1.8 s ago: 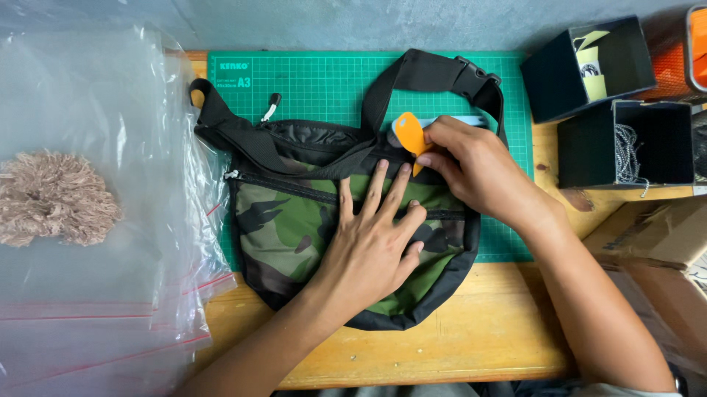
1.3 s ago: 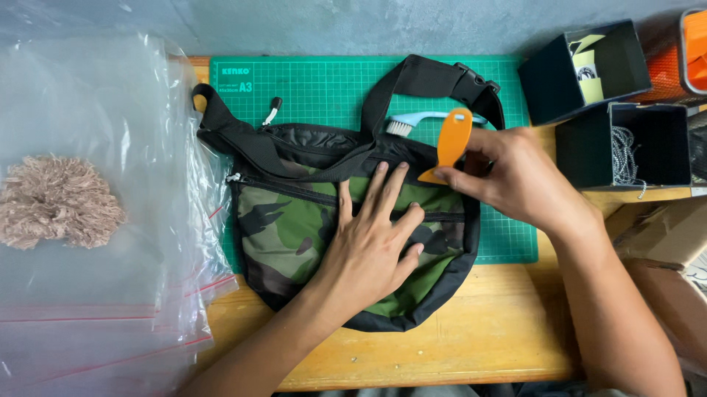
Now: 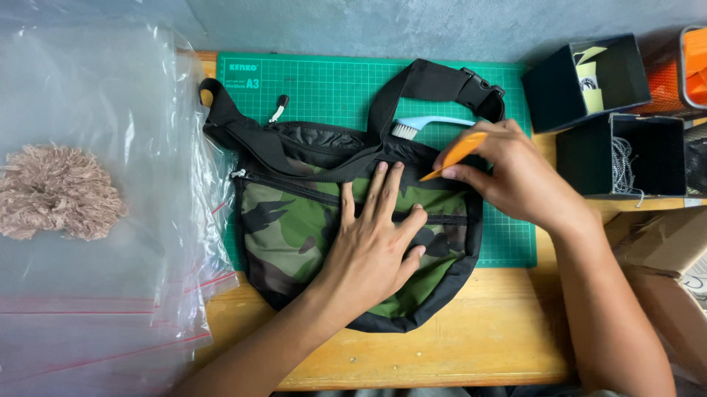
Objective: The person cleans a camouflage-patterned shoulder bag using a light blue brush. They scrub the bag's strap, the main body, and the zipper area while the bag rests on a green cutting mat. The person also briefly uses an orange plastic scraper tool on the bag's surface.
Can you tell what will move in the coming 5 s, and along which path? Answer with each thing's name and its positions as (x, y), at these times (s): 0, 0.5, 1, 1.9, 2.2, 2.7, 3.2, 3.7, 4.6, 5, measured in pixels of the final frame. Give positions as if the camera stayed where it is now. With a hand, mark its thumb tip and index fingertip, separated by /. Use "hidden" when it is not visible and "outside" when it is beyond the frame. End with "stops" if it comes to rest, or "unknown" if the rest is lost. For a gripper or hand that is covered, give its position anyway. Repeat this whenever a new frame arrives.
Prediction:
orange plastic scraper: (456, 156) (440, 149) (442, 155) (437, 162) (434, 163) (430, 169) (436, 162) (515, 106) (496, 174) (496, 174)
light blue brush: (432, 121) (432, 121) (432, 121) (432, 121) (432, 121) (432, 121) (432, 121) (432, 121) (455, 148) (409, 179)
left hand: (420, 246)/(418, 217) (421, 248)/(418, 219) (421, 248)/(418, 217) (422, 249)/(419, 216) (421, 249)/(419, 215) (420, 249)/(419, 216) (421, 250)/(418, 216) (423, 249)/(418, 218) (393, 224)/(416, 200) (396, 222)/(405, 216)
right hand: (442, 175)/(439, 171) (443, 167)/(458, 174) (443, 170)/(463, 181) (436, 171)/(449, 174) (431, 169)/(445, 174) (437, 171)/(450, 178) (436, 170)/(451, 181) (499, 139)/(503, 116) (469, 150)/(469, 133) (423, 164)/(419, 157)

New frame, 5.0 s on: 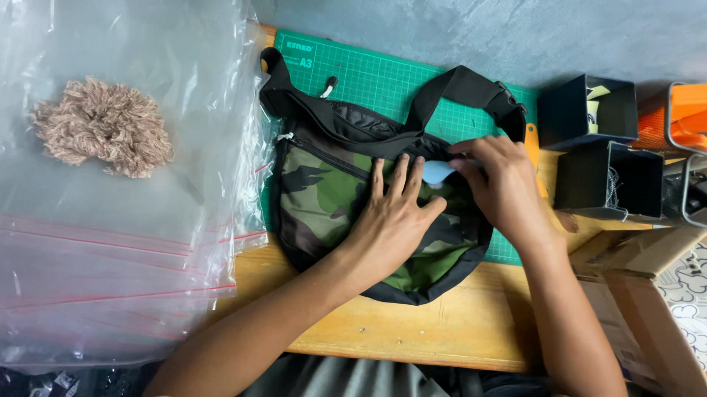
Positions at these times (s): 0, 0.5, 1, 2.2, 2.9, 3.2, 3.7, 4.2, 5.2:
light blue brush: (447, 169) (452, 185) (453, 169) (372, 146) (328, 125) (319, 106) (326, 119) (335, 122) (378, 168)
left hand: (421, 210)/(428, 206) (416, 211)/(431, 205) (424, 223)/(431, 211) (367, 220)/(353, 181) (360, 218)/(345, 185) (363, 220)/(349, 186) (363, 219)/(348, 184) (363, 221)/(348, 185) (366, 219)/(359, 186)
right hand: (454, 161)/(451, 154) (469, 175)/(462, 178) (458, 162)/(463, 158) (379, 141)/(385, 143) (336, 121)/(341, 123) (330, 110)/(334, 107) (340, 118)/(344, 118) (341, 112)/(341, 108) (387, 165)/(392, 167)

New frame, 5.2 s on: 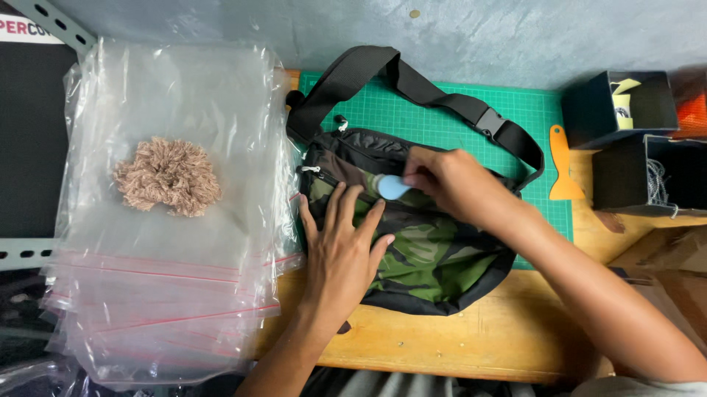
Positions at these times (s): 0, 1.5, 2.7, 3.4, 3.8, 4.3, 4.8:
camouflage shoulder bag: (407, 221) (410, 219) (412, 223) (418, 224) stops
light blue brush: (399, 185) (472, 230) (328, 198) (376, 151) (388, 199) (373, 258) (410, 227)
left hand: (391, 235)/(381, 205) (430, 288)/(390, 188) (349, 300)/(339, 272) (346, 294)/(344, 288) (345, 291)/(343, 287) (347, 292)/(348, 290) (388, 312)/(385, 300)
right hand: (408, 181)/(412, 183) (490, 229)/(489, 230) (345, 193)/(340, 193) (402, 149)/(390, 147) (410, 199)/(399, 201) (405, 249)/(401, 258) (437, 229)/(419, 222)

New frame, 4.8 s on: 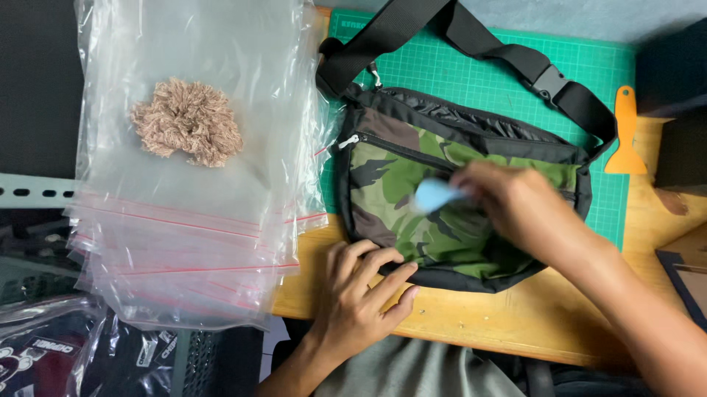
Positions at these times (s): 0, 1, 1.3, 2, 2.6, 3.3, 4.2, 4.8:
camouflage shoulder bag: (458, 190) (466, 189) (464, 192) (437, 195) (418, 187) (446, 199) (463, 198) (444, 199)
light blue brush: (442, 194) (566, 224) (556, 247) (590, 192) (619, 191) (591, 190) (611, 188) (551, 198)
left hand: (414, 281)/(412, 268) (465, 290)/(479, 283) (473, 285)/(473, 289) (393, 254)/(393, 250) (371, 236)/(370, 228) (573, 293)/(605, 253) (515, 252)/(533, 247) (522, 261)/(532, 251)
right hand: (472, 198)/(453, 189) (624, 244)/(587, 230) (594, 255)/(576, 253) (623, 195)/(605, 191) (640, 208)/(638, 198) (597, 199)/(603, 199) (616, 195)/(628, 204) (560, 200)/(567, 208)

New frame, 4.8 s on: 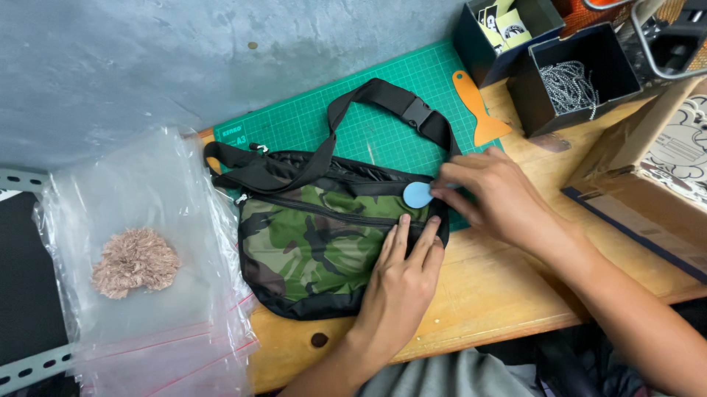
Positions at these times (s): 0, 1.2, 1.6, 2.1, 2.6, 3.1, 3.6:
camouflage shoulder bag: (340, 235) (359, 231) (390, 243) (392, 233) (407, 244) (387, 244) (375, 249)
light blue brush: (424, 194) (375, 199) (419, 208) (409, 215) (293, 190) (286, 152) (294, 203)
left hand: (429, 258)/(436, 244) (219, 142)/(216, 147) (87, 137)/(69, 126) (243, 200)/(257, 210) (250, 202)/(264, 202) (227, 218)/(243, 205) (226, 222)/(240, 205)
right hand: (431, 193)/(443, 196) (391, 221)/(380, 193) (435, 203)/(422, 200) (431, 202)/(413, 205) (294, 185)/(282, 168) (289, 147)/(294, 140) (295, 201)/(301, 197)

